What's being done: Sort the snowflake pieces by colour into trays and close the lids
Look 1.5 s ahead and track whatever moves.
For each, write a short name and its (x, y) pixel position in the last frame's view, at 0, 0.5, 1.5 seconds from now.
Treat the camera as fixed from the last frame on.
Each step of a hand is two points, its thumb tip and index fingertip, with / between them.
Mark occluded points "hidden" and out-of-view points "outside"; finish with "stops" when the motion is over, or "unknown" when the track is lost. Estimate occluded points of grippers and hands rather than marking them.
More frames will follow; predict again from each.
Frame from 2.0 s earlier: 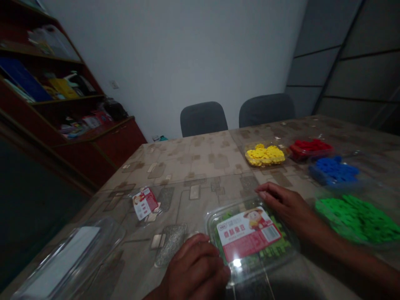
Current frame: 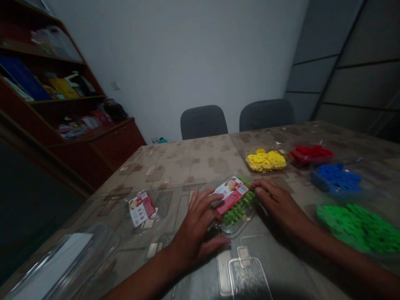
clear labelled clamshell box of light green pieces: (234, 205) (234, 214) (243, 240)
left hand: (226, 238)/(222, 223) (216, 245)/(218, 231) (220, 287)/(203, 213)
right hand: (259, 189)/(251, 191) (275, 226)/(264, 221) (266, 214)/(260, 197)

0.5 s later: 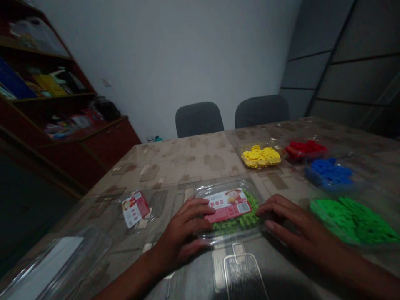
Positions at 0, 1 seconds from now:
clear labelled clamshell box of light green pieces: (229, 211) (237, 237)
left hand: (211, 243)/(213, 229) (214, 285)/(197, 211)
right hand: (269, 222)/(258, 217) (260, 210)/(255, 194)

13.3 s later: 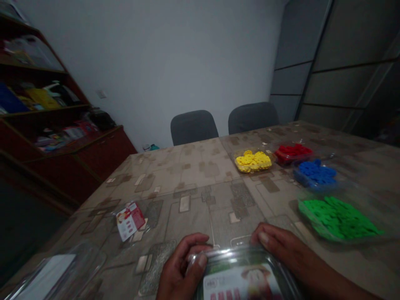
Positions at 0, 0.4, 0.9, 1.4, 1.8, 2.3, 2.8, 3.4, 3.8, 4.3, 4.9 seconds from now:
clear labelled clamshell box of light green pieces: (244, 280) (229, 239) (226, 222) (228, 221) (227, 221) (228, 221) (227, 220) (225, 217) (226, 218) (225, 217) (221, 213)
left hand: (206, 248)/(206, 241) (202, 211)/(203, 210) (195, 224)/(203, 219) (201, 252)/(204, 250) (204, 254)/(204, 253) (209, 250)/(208, 251) (209, 250)/(214, 246) (214, 250)/(214, 244) (215, 251)/(215, 248) (219, 247)/(221, 242) (221, 239)/(224, 237)
right hand: (256, 229)/(259, 254) (250, 216)/(239, 215) (241, 245)/(235, 242) (245, 246)/(235, 245) (236, 245)/(238, 247) (236, 246)/(237, 246) (252, 241)/(250, 242) (251, 236)/(248, 237) (251, 239)/(247, 238) (253, 236)/(246, 237) (253, 231)/(244, 228)

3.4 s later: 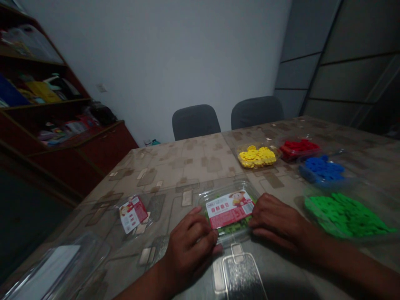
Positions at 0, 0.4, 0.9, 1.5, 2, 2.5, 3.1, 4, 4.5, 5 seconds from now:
clear labelled clamshell box of light green pieces: (229, 212) (230, 213) (228, 212) (225, 208) (224, 207) (218, 205) (214, 203) stops
left hand: (217, 244)/(218, 238) (219, 246)/(219, 242) (223, 242)/(225, 237) (225, 234)/(228, 232) (229, 232)/(228, 231) (229, 225)/(230, 222) (226, 223)/(224, 220) (226, 223)/(226, 218) (226, 225)/(229, 224) (228, 227)/(223, 220)
right hand: (256, 232)/(253, 233) (256, 234)/(252, 234) (258, 232)/(250, 232) (258, 226)/(248, 223) (257, 224)/(253, 224) (248, 223)/(242, 218) (245, 221)/(237, 217) (245, 223)/(237, 218) (245, 221)/(238, 223) (239, 198)/(237, 190)

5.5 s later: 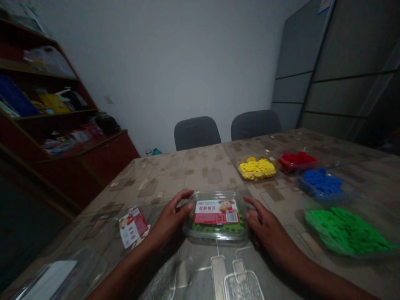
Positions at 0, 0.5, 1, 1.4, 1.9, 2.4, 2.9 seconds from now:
clear labelled clamshell box of light green pieces: (216, 217) (226, 239) (226, 238) (228, 239) (228, 240) (241, 262) (241, 264)
left hand: (195, 204)/(194, 195) (194, 222)/(190, 214) (193, 227)/(193, 225) (193, 229)/(193, 227) (192, 223)/(191, 232) (200, 242)/(195, 250) (199, 243)/(196, 251)
right hand: (245, 212)/(242, 200) (253, 211)/(244, 204) (249, 208)/(241, 205) (247, 209)/(240, 203) (248, 210)/(242, 204) (249, 211)/(256, 228) (248, 212)/(254, 229)

